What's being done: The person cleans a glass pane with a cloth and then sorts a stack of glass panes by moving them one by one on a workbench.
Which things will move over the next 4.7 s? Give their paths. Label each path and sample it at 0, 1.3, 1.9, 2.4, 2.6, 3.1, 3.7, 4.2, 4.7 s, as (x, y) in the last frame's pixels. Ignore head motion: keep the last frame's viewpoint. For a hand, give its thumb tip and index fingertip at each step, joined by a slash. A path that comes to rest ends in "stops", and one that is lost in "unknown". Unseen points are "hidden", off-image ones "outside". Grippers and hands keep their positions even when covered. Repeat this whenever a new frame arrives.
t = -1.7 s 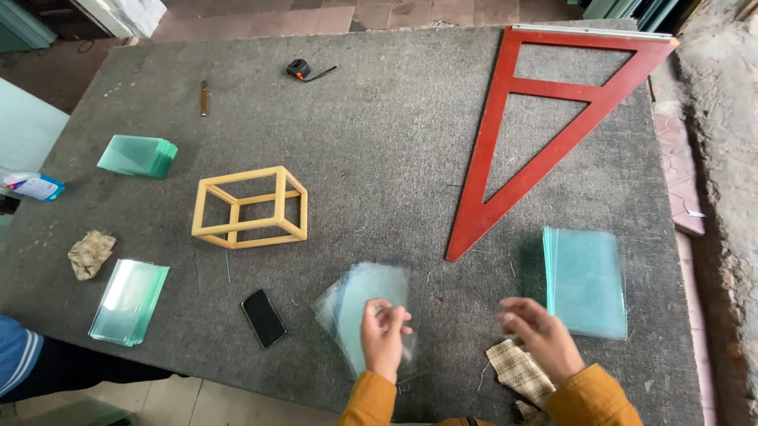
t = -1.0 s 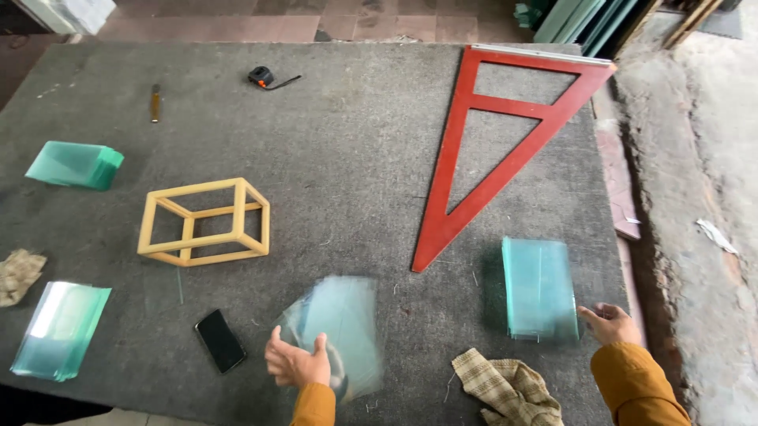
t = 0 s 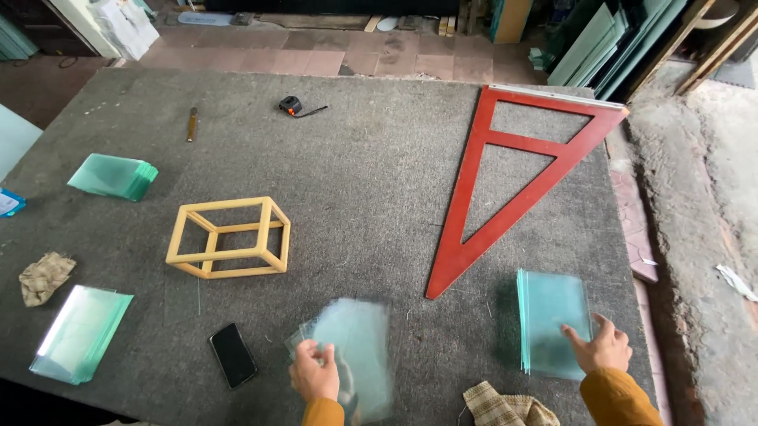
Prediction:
clear glass pane: (558, 324) (351, 356) (352, 350) hidden hidden hidden hidden hidden hidden
clear glass pane: hidden (554, 324) (635, 365) (378, 345) (350, 358) (355, 357) (355, 357) hidden hidden
clear glass pane: hidden hidden (556, 323) (556, 323) (556, 323) (584, 335) (488, 355) (353, 358) (356, 350)
clear glass pane: hidden hidden hidden hidden hidden hidden (557, 321) (557, 321) (616, 352)
left hand: (326, 347)/(313, 345) (332, 353)/(320, 348) (370, 343)/(350, 326) (380, 346)/(372, 333) (327, 354)/(317, 340) (330, 357)/(300, 344) (457, 345)/(454, 335) (331, 349)/(327, 345) (373, 341)/(361, 328)
right hand: (560, 326)/(595, 316) (557, 329)/(584, 317) (652, 377)/(652, 373) (511, 348)/(512, 335) (563, 322)/(584, 315) (610, 355)/(612, 358) (523, 371)/(515, 364) (563, 331)/(592, 325) (646, 370)/(641, 366)

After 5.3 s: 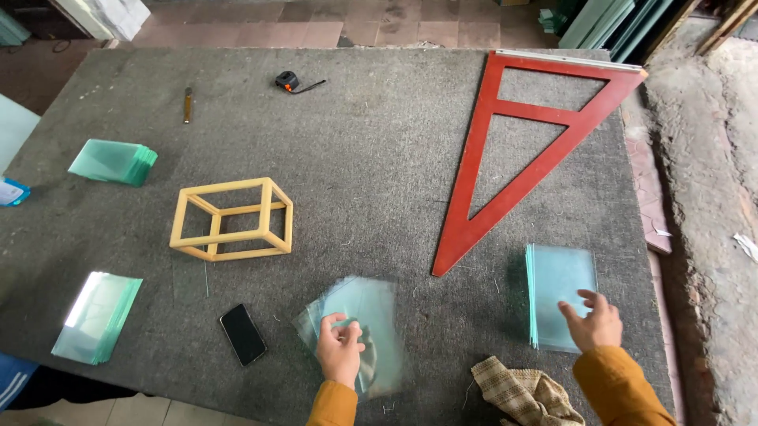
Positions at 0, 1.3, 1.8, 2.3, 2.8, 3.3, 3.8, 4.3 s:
clear glass pane: (565, 297) (367, 333) (361, 336) (361, 336) hidden hidden hidden hidden
clear glass pane: hidden (564, 297) (589, 308) (506, 338) (362, 335) (359, 336) (359, 336) hidden
clear glass pane: hidden hidden hidden (563, 297) (563, 297) (602, 319) (462, 334) (357, 338)
left hand: (353, 324)/(349, 320) (360, 320)/(354, 317) (341, 328)/(312, 328) (465, 327)/(458, 315) (337, 328)/(331, 323) (341, 329)/(308, 314) (446, 327)/(438, 317) (341, 331)/(319, 326)
right hand: (559, 303)/(576, 296) (559, 305)/(576, 295) (600, 322)/(629, 318) (551, 356)/(550, 347) (567, 297)/(597, 286) (638, 340)/(637, 338) (503, 358)/(494, 334) (566, 296)/(599, 283)

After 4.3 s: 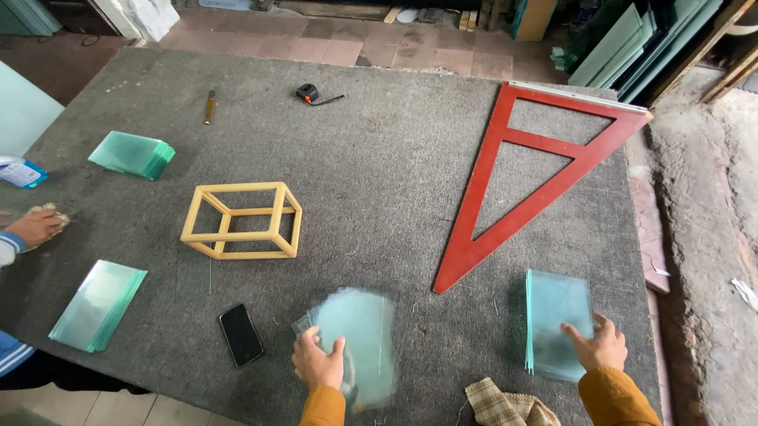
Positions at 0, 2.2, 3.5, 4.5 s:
clear glass pane: hidden (512, 356) (358, 345) hidden
clear glass pane: hidden (568, 330) (592, 378) (354, 337)
left hand: (340, 339)/(318, 331) (457, 349)/(452, 337) (435, 351)/(427, 336) (337, 337)/(306, 325)
right hand: (563, 324)/(596, 314) (529, 376)/(528, 368) (631, 399)/(626, 390) (579, 347)/(596, 353)

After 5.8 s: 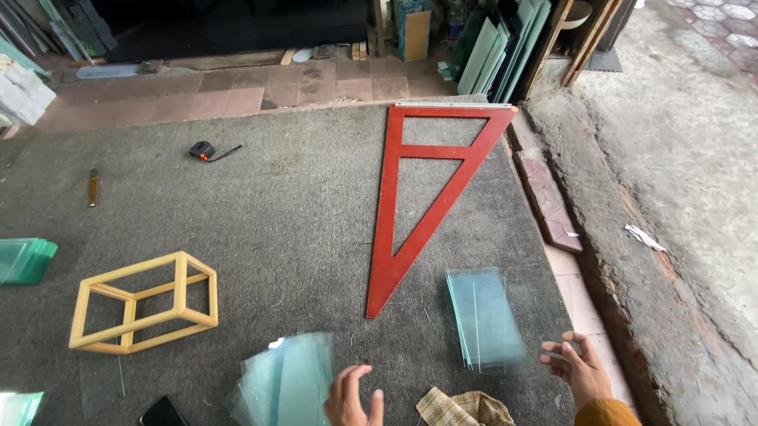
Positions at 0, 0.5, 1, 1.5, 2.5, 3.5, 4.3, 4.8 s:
clear glass pane: (516, 335) (321, 386) (298, 395) (291, 386) hidden hidden hidden hidden
clear glass pane: hidden (485, 315) (488, 318) (510, 356) (298, 392) hidden hidden hidden
clear glass pane: hidden hidden hidden (486, 313) (485, 317) (305, 393) (299, 387) hidden
clear glass pane: hidden hidden hidden hidden hidden (484, 315) (520, 348) (359, 383)
left hand: (382, 391)/(372, 370) (325, 374)/(316, 367) (279, 399)/(253, 404) (367, 383)/(351, 363) (283, 406)/(245, 401) (289, 387)/(284, 386) (298, 385)/(284, 381) (331, 377)/(329, 380)
right hand: (564, 344)/(561, 343) (474, 353)/(472, 334) (513, 337)/(537, 333) (546, 364)/(538, 359) (501, 322)/(517, 318) (466, 335)/(474, 320) (550, 356)/(546, 351) (407, 391)/(406, 391)

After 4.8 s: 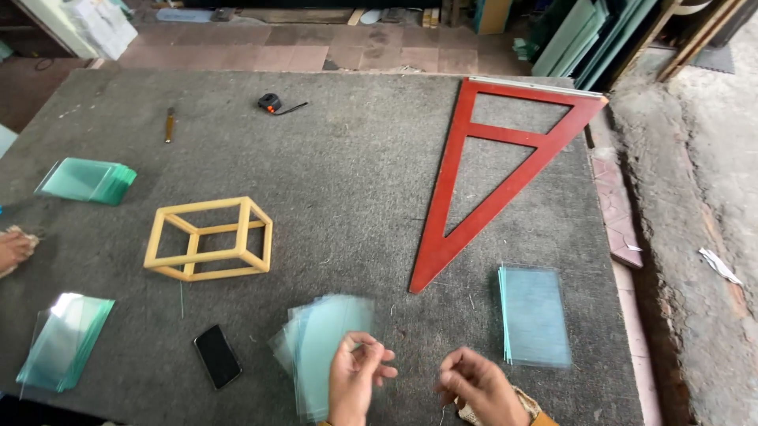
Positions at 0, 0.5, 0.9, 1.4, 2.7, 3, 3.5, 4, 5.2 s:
clear glass pane: (403, 353) (337, 355) (336, 351) (336, 351) hidden hidden hidden hidden hidden
clear glass pane: (535, 316) (535, 316) (562, 336) (439, 356) (336, 353) hidden hidden hidden hidden
clear glass pane: hidden hidden hidden (537, 314) (516, 326) (374, 347) (335, 356) (333, 351) hidden
clear glass pane: hidden hidden hidden hidden hidden (537, 316) (537, 316) (575, 343) (334, 354)
left hand: (375, 341)/(372, 343) (318, 342)/(303, 343) (319, 341)/(284, 335) (427, 344)/(420, 335) (435, 345)/(425, 328) (377, 341)/(363, 332) (321, 348)/(286, 339) (358, 341)/(341, 326) (308, 355)/(286, 344)
right hand: (447, 371)/(446, 369) (539, 324)/(572, 314) (591, 359)/(592, 355) (474, 378)/(466, 363) (550, 369)/(545, 358) (481, 355)/(474, 336) (538, 322)/(572, 313) (604, 360)/(599, 354) (554, 332)/(575, 333)

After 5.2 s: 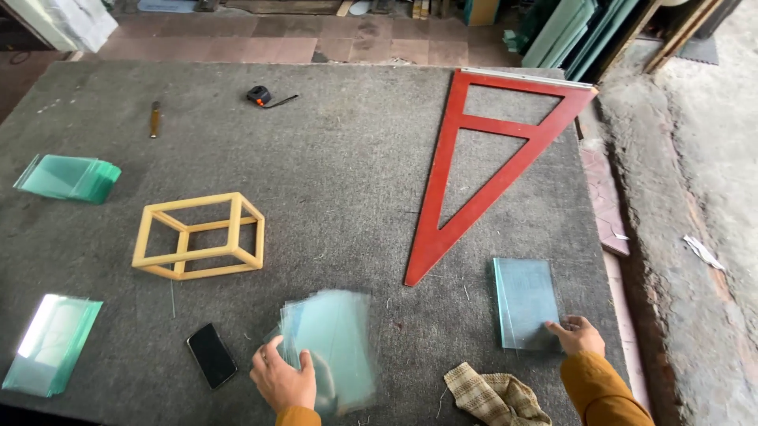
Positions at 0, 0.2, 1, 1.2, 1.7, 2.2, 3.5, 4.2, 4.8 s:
clear glass pane: (529, 304) (552, 326) (330, 347) (328, 350) (327, 347) (327, 347) hidden hidden hidden
clear glass pane: hidden hidden (527, 303) (527, 303) (555, 324) (422, 346) (328, 350) (328, 350) hidden
clear glass pane: hidden hidden hidden hidden hidden (527, 301) (556, 332) (452, 347) (328, 350)
left hand: (303, 351)/(281, 340) (318, 345)/(306, 330) (311, 341)/(302, 334) (307, 343)/(289, 335) (314, 343)/(278, 329) (416, 339)/(405, 323) (379, 333)/(363, 313) (432, 341)/(425, 330) (307, 339)/(283, 332)
right hand: (545, 321)/(565, 321) (580, 348)/(579, 344) (524, 314)/(526, 305) (543, 308)/(566, 303) (585, 337)/(587, 337) (470, 359)/(466, 353) (592, 349)/(584, 344) (490, 361)/(481, 357) (531, 325)/(575, 320)

